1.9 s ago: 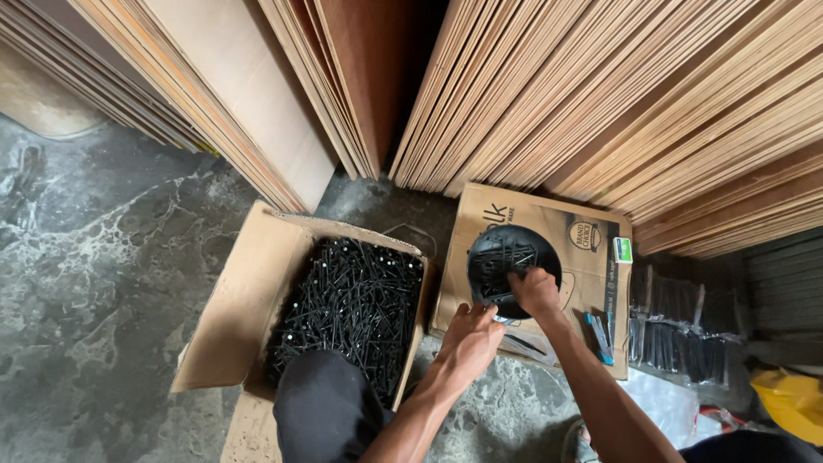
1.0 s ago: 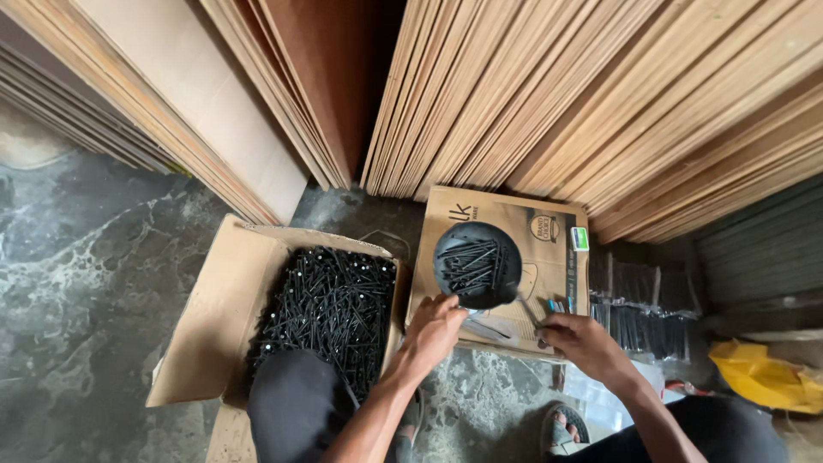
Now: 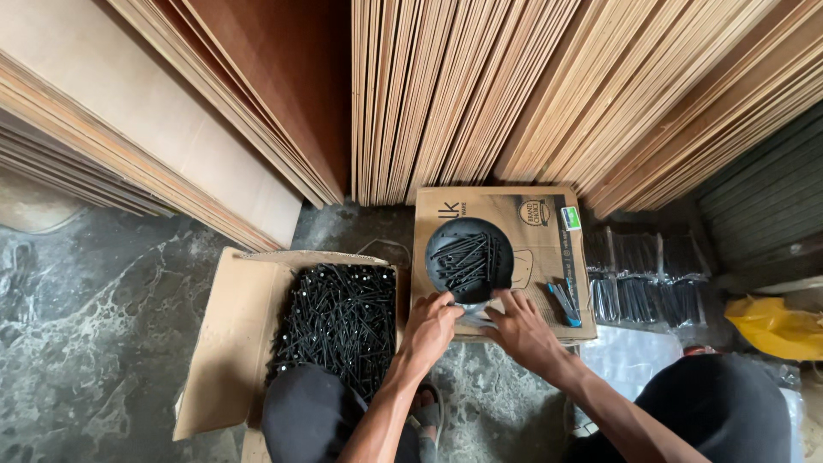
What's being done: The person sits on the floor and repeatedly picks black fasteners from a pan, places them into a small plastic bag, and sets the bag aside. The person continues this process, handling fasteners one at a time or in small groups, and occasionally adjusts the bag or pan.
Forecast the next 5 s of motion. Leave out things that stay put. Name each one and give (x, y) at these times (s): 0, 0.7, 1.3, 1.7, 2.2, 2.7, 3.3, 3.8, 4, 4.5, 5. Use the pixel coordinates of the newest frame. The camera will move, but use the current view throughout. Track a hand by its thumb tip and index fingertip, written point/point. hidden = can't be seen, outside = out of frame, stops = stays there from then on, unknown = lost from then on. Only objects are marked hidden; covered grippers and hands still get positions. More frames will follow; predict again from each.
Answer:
small bunch of black nails: hidden hidden (485, 252) (522, 296) (507, 319) hidden hidden hidden hidden hidden hidden
right hand: (480, 332)/(487, 314) (507, 297)/(506, 295) (492, 270)/(493, 276) (531, 305)/(533, 309) (525, 324)/(539, 335) (484, 325)/(494, 319) (520, 321)/(519, 327) (509, 323)/(510, 320) (505, 304)/(499, 297) (482, 263)/(470, 251) (490, 265)/(484, 261)

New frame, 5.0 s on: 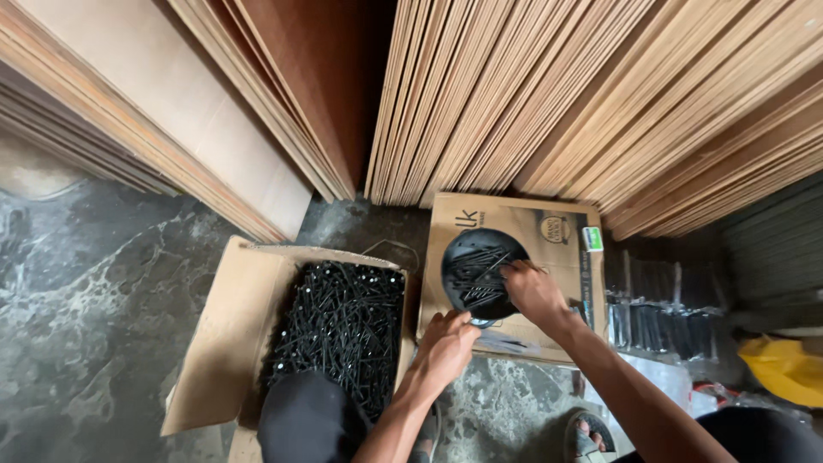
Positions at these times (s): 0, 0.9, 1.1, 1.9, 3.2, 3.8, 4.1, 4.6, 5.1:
small bunch of black nails: (502, 269) (526, 330) (519, 324) (512, 308) (512, 324) (505, 333) (499, 332) stops
right hand: (510, 282)/(504, 277) (528, 345)/(527, 342) (525, 341)/(520, 336) (504, 338)/(502, 337) (509, 343)/(506, 336) (502, 345)/(497, 336) (508, 347)/(509, 344) (512, 348)/(513, 344) (504, 355)/(505, 349)

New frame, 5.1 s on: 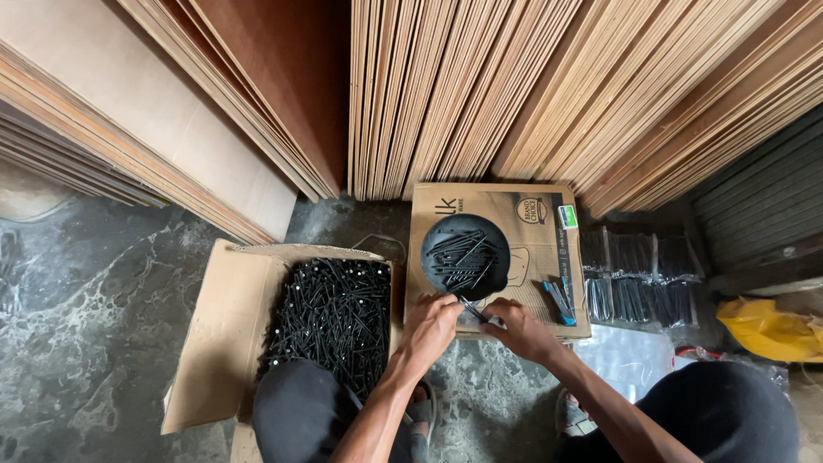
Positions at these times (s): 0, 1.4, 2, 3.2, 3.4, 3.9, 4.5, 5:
small clear plastic bag: (471, 320) (478, 318) (482, 317) (481, 315) (484, 319) stops
small bunch of black nails: hidden hidden hidden (484, 268) (512, 298) (499, 303) (486, 305) (479, 314)
left hand: (451, 317)/(456, 321) (450, 316)/(456, 319) (452, 319)/(457, 325) (453, 310)/(457, 320) (448, 330)/(454, 332) (482, 322)/(464, 332) (468, 320)/(462, 330) (465, 327)/(459, 333)
right hand: (482, 330)/(484, 325) (504, 316)/(495, 319) (486, 268)/(480, 267) (491, 287)/(496, 284) (515, 316)/(512, 311) (487, 316)/(494, 310) (494, 302)/(502, 304) (496, 317)/(499, 319)

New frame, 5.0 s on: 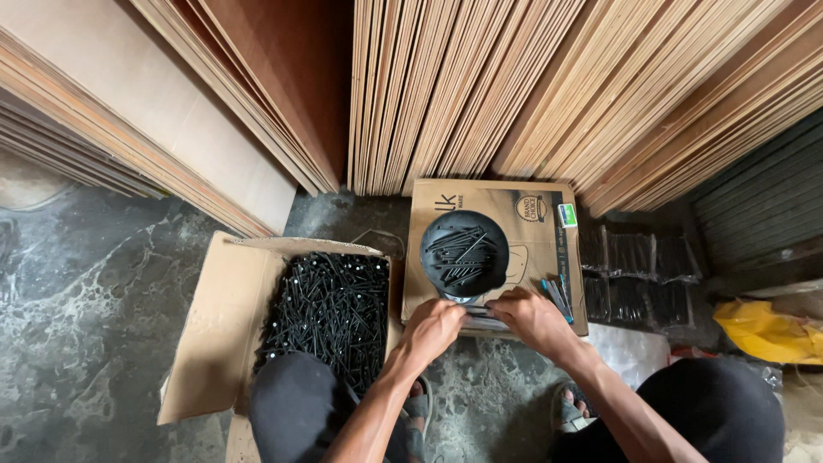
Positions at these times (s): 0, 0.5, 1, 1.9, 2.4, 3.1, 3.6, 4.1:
small bunch of black nails: (477, 310) (478, 312) (513, 286) hidden hidden hidden hidden hidden
small bunch of black nails: hidden hidden hidden hidden hidden hidden (472, 263) (476, 312)
left hand: (462, 322)/(457, 328) (463, 319)/(459, 323) (455, 315)/(465, 313) (453, 310)/(459, 308) (461, 313)/(459, 316) (452, 309)/(454, 296) (456, 307)/(455, 307) (455, 298)/(451, 302)
right hand: (494, 313)/(496, 315) (491, 323)/(494, 324) (510, 291)/(508, 287) (501, 323)/(504, 325) (502, 326)/(506, 331) (473, 262)/(465, 257) (470, 265)/(479, 262) (482, 321)/(482, 311)

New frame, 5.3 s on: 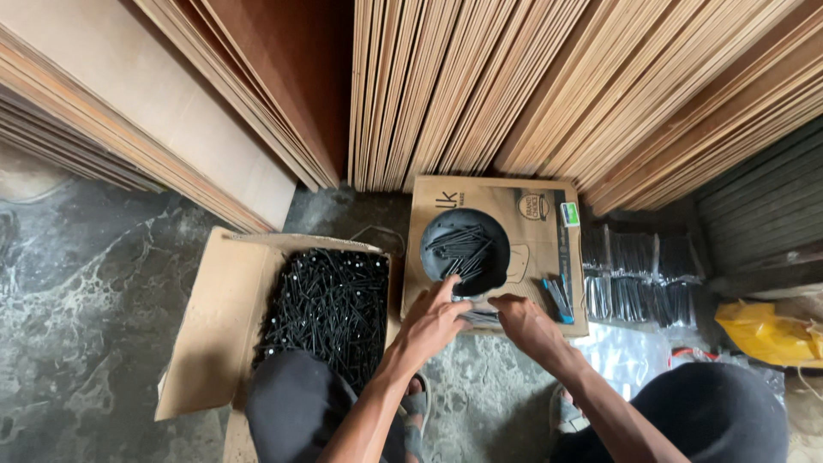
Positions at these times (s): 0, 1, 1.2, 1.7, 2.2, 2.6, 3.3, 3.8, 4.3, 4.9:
small bunch of black nails: hidden (476, 255) (481, 269) (481, 305) hidden hidden hidden hidden hidden hidden
left hand: (462, 323)/(465, 312) (450, 308)/(449, 313) stops
right hand: (499, 319)/(485, 314) (477, 262)/(476, 267) (483, 279)/(483, 280) (488, 312)/(487, 305) (494, 316)/(488, 309) (498, 313)/(485, 304) (484, 259)/(476, 255) (480, 254)/(477, 252) (473, 257)/(469, 253) (472, 258)/(472, 263)

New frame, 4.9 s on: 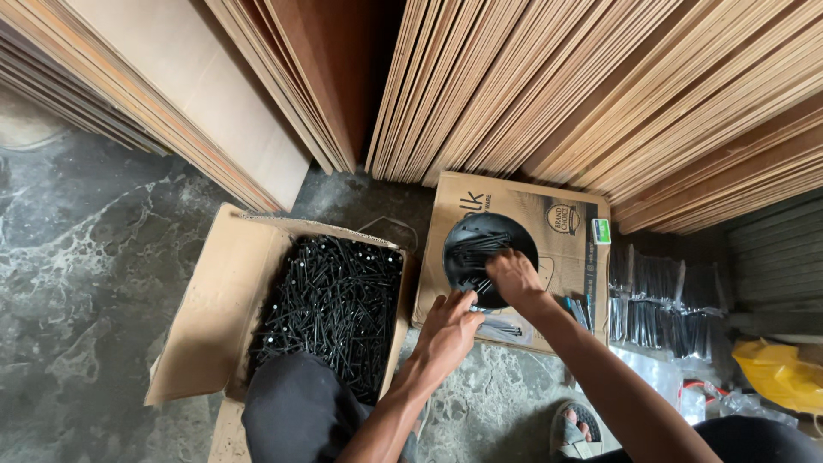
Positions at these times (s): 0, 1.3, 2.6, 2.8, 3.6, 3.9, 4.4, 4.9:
small clear plastic bag: (504, 327) (499, 329) (506, 330) (503, 330) (503, 332) (531, 340) (518, 341) (513, 337)
left hand: (472, 324)/(475, 328) (477, 319)/(474, 329) (478, 324)/(477, 331) (481, 322)/(478, 330) (475, 326)/(474, 331) (505, 340)/(515, 349) (488, 309)/(493, 313) (486, 306)/(490, 312)
right hand: (496, 266)/(494, 272) (522, 325)/(509, 313) (534, 328)/(533, 338) (530, 336)/(543, 339) (527, 333)/(525, 338) (556, 350)/(564, 323) (524, 371)/(510, 347) (525, 357)/(510, 345)

